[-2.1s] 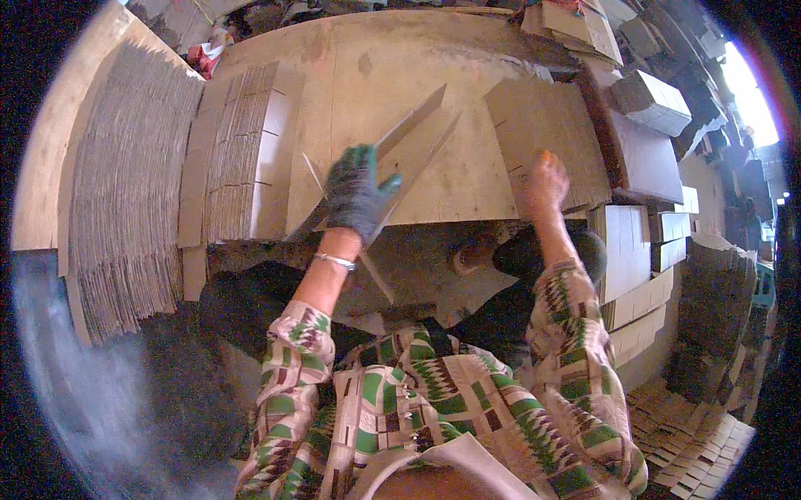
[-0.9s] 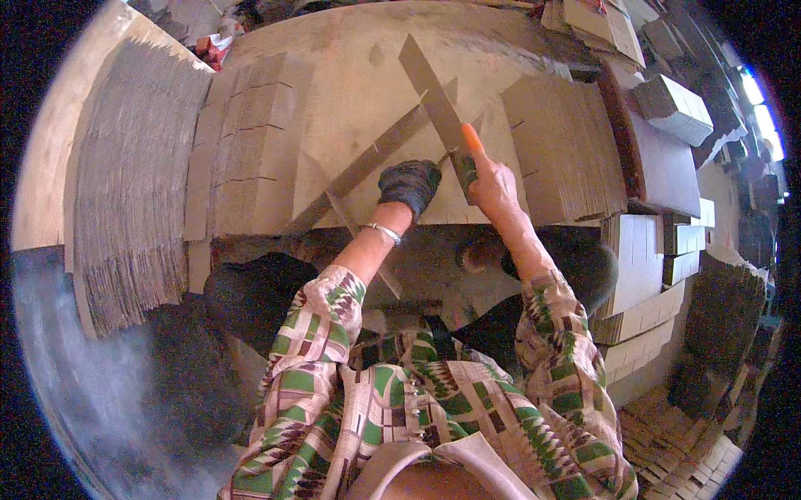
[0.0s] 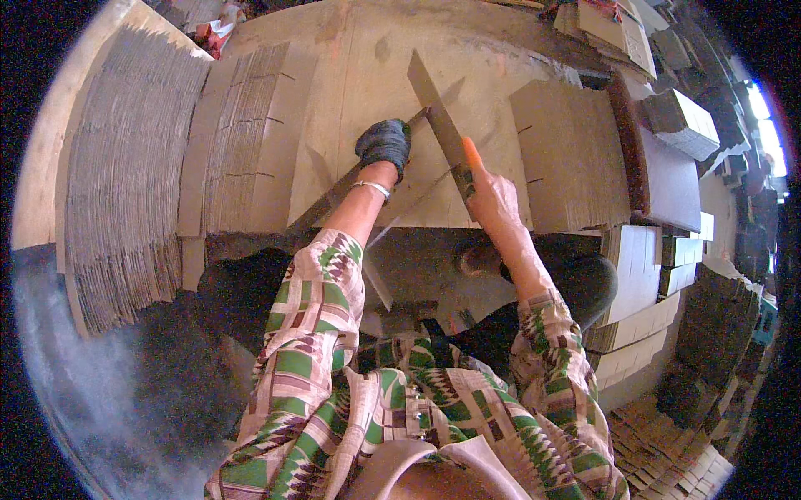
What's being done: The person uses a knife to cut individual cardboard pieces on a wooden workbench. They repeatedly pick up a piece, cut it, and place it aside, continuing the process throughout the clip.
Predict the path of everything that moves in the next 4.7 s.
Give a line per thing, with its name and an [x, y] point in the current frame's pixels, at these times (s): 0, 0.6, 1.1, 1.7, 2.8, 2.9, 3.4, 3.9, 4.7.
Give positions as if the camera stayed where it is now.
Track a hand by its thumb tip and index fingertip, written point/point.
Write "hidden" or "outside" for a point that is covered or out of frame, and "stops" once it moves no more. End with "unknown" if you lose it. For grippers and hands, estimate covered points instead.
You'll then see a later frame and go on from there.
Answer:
long slotted cardboard strip: [376, 154] [379, 152] [383, 150] [384, 150] [384, 150] [384, 150] [380, 139] [283, 74] hidden
long slotted cardboard strip: [419, 196] [419, 196] [419, 196] [427, 194] [419, 195] [417, 197] [416, 196] [274, 80] hidden
short slotted cardboard strip: [348, 231] [348, 231] [348, 231] [348, 231] [348, 231] [348, 231] [359, 227] [263, 127] hidden
short slotted cardboard strip: [444, 127] [443, 128] [447, 138] [451, 138] [451, 138] [451, 138] [443, 129] [285, 38] hidden
short slotted cardboard strip: hidden hidden hidden [578, 120] [407, 149] [405, 151] [406, 168] [279, 77] hidden
left hand: [402, 130]/[396, 135] [404, 130]/[399, 133] [412, 127]/[404, 128] [403, 218]/[395, 204] [408, 206]/[406, 207] [405, 208]/[405, 208] [357, 177]/[331, 169] [270, 129]/[263, 131] [232, 167]/[222, 158]
right hand: [478, 192]/[470, 138] [475, 181]/[459, 134] [478, 182]/[460, 143] [585, 178]/[590, 169] [448, 210]/[435, 160] [446, 211]/[429, 163] [488, 181]/[494, 152] [404, 181]/[401, 172] [472, 200]/[468, 182]

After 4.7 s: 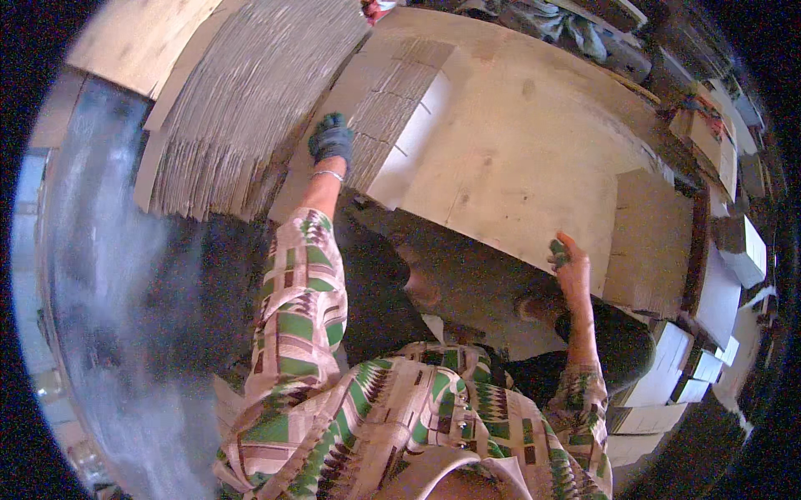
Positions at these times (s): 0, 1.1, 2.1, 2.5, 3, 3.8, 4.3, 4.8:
long slotted cardboard strip: hidden [411, 130] [537, 194] [547, 199] [547, 200] [533, 210] [545, 207] [548, 243]
short slotted cardboard strip: hidden [642, 231] [572, 186] [522, 186] [518, 188] [507, 182] [500, 182] [524, 244]
long slotted cardboard strip: hidden hidden hidden hidden hidden [414, 128] [502, 162] [512, 190]
left hand: [343, 131]/[336, 118] [391, 173]/[381, 152] [495, 218]/[496, 209] [497, 230]/[503, 220] [499, 235]/[503, 222] [393, 169]/[380, 142] [458, 191]/[459, 184] [504, 191]/[488, 161]
right hand: [553, 255]/[554, 236] [649, 268]/[660, 257] [569, 250]/[586, 206] [536, 252]/[537, 205] [536, 251]/[534, 204] [515, 214]/[520, 174] [515, 233]/[514, 183] [553, 240]/[561, 203]

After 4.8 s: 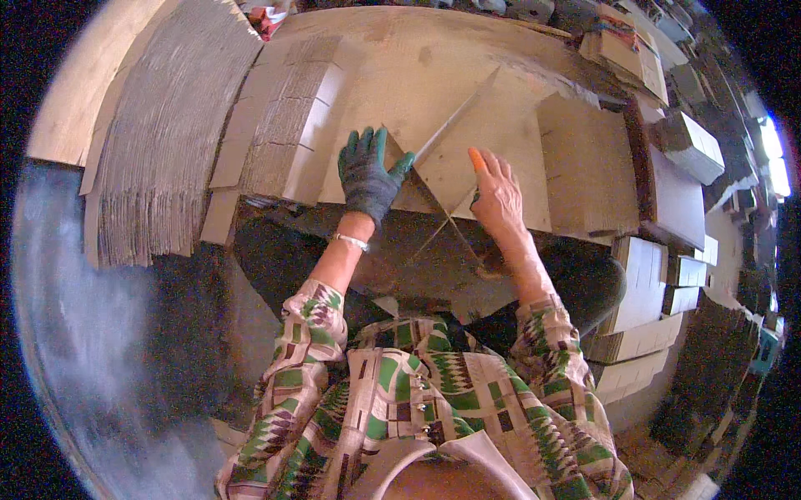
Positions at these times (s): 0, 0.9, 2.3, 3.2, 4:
long slotted cardboard strip: [473, 194] [453, 176] [445, 191] [449, 187] [452, 188]
short slotted cardboard strip: [432, 200] [387, 213] stops
short slotted cardboard strip: hidden [589, 136] [467, 136] [481, 140] [481, 140]
short slotted cardboard strip: hidden hidden hidden [454, 138] [436, 170]
left hand: [412, 158]/[388, 134] [464, 182]/[454, 159] [429, 132]/[418, 132] [429, 207]/[427, 207] [430, 182]/[412, 162]
right hand: [479, 189]/[473, 150] [596, 180]/[604, 171] [491, 191]/[480, 143] [480, 209]/[486, 152] [478, 203]/[480, 157]

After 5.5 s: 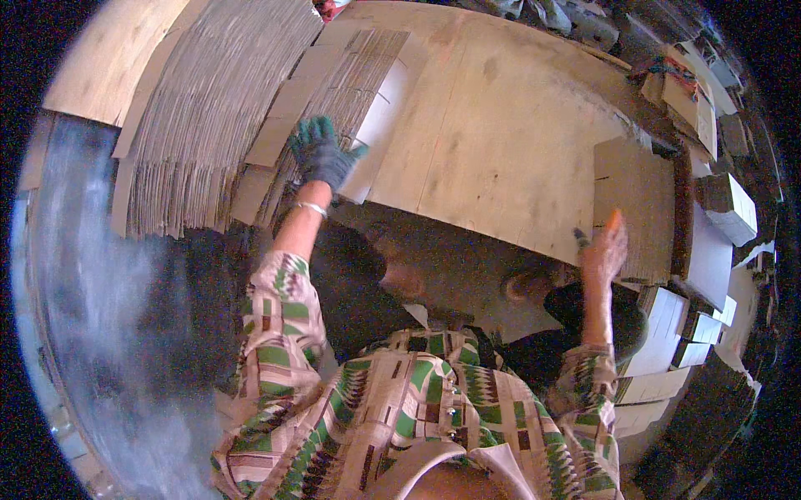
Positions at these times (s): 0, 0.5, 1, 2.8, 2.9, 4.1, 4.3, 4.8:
long slotted cardboard strip: [376, 119] [407, 113] [521, 178] [499, 210] [499, 210] [492, 190] stops
short slotted cardboard strip: [613, 200] [619, 180] [483, 163] [486, 220] [486, 219] [442, 210] stops
long slotted cardboard strip: hidden hidden hidden [467, 150] [466, 152] [452, 146] stops
short slotted cardboard strip: hidden hidden hidden [611, 197] [611, 197] [551, 134] [540, 136] [527, 132]
left hand: [355, 149]/[323, 118] [385, 153]/[381, 144] [473, 213]/[476, 198] [464, 155]/[443, 123] [463, 157]/[449, 136] [499, 183]/[493, 184] [509, 181]/[500, 174] [478, 137]/[469, 139]
right hand: [589, 237]/[614, 211] [613, 233]/[625, 205] [507, 230]/[503, 184] [517, 207]/[508, 175] [514, 212]/[505, 185] [554, 199]/[569, 150] [543, 195]/[555, 152] [536, 201]/[541, 152]

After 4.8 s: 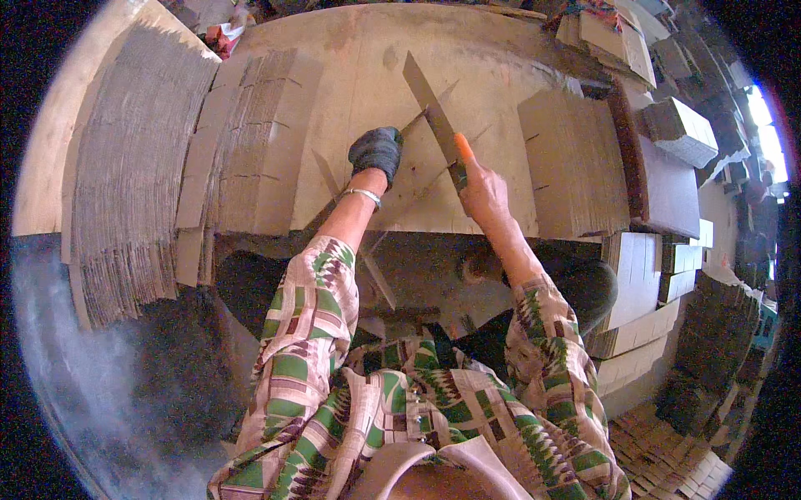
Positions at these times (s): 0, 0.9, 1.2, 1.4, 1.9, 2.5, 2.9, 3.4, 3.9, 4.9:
long slotted cardboard strip: [421, 194] [421, 194] [421, 192] [424, 195] [424, 189] [420, 193] [421, 194] [420, 166] [210, 96] hidden
short slotted cardboard strip: [353, 232] [353, 232] [353, 232] [353, 232] [353, 232] [353, 232] [353, 232] [403, 208] [207, 140] hidden
long slotted cardboard strip: [376, 156] [387, 152] [387, 152] [387, 152] [387, 152] [387, 152] [387, 152] [417, 156] [214, 90] hidden
short slotted cardboard strip: [438, 124] [450, 148] [450, 148] [450, 148] [450, 148] [450, 148] [450, 148] [419, 133] [212, 61] hidden
short slotted cardboard strip: hidden [569, 129] [543, 116] [437, 135] [405, 148] [408, 154] [408, 161] [418, 161] [212, 94] hidden
left hand: [399, 137]/[392, 140] [410, 213]/[397, 189] [407, 208]/[400, 206] [408, 210]/[404, 211] [410, 213]/[408, 212] [406, 210]/[404, 210] [415, 209]/[408, 208] [425, 202]/[408, 184] [210, 135]/[203, 121] [233, 166]/[218, 153]
right hand: [471, 186]/[464, 136] [575, 186]/[583, 179] [542, 182]/[554, 145] [473, 210]/[471, 157] [442, 208]/[428, 157] [440, 194]/[425, 153] [442, 208]/[425, 166] [441, 193]/[441, 172] [413, 201]/[412, 190] [457, 236]/[452, 220]

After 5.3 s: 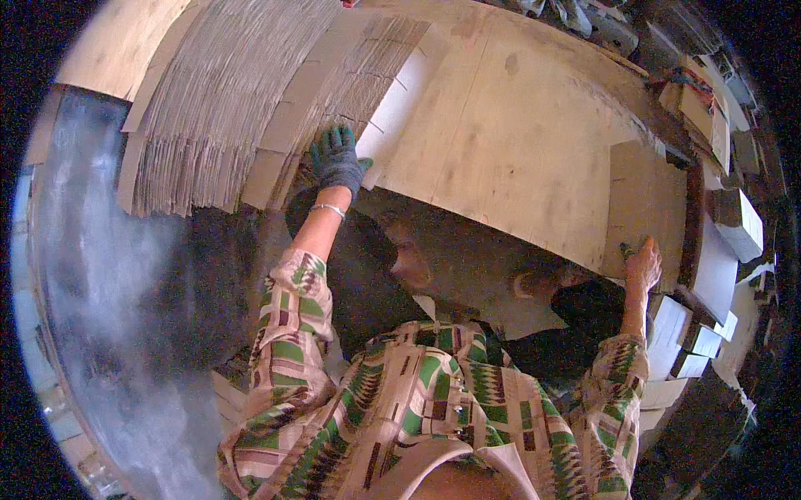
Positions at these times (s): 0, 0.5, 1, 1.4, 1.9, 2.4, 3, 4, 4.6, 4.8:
short slotted cardboard strip: [628, 210] [527, 136] [513, 162] [497, 132] [502, 148] [510, 134] [518, 154] [506, 177] [494, 158] [496, 159]
long slotted cardboard strip: [389, 115] [421, 114] [394, 88] [506, 150] [524, 161] [515, 170] [471, 151] [531, 189] [535, 199] [538, 198]
long slotted cardboard strip: hidden hidden [398, 96] [521, 165] [541, 172] [527, 177] [518, 181] [518, 181] [478, 165] [491, 161]
left hand: [372, 161]/[346, 126] [391, 145]/[379, 146] [369, 123]/[364, 120] [459, 187]/[463, 176] [466, 195]/[468, 181] [459, 198]/[457, 191] [431, 181]/[442, 175] [482, 214]/[478, 198] [440, 209]/[440, 194] [443, 188]/[439, 179]
right hand: [631, 250]/[649, 235] [555, 214]/[563, 169] [528, 228]/[533, 180] [517, 206]/[524, 156] [517, 222]/[518, 169] [528, 200]/[522, 147] [525, 214]/[530, 170] [526, 240]/[522, 196] [516, 210]/[518, 165] [511, 213]/[512, 166]

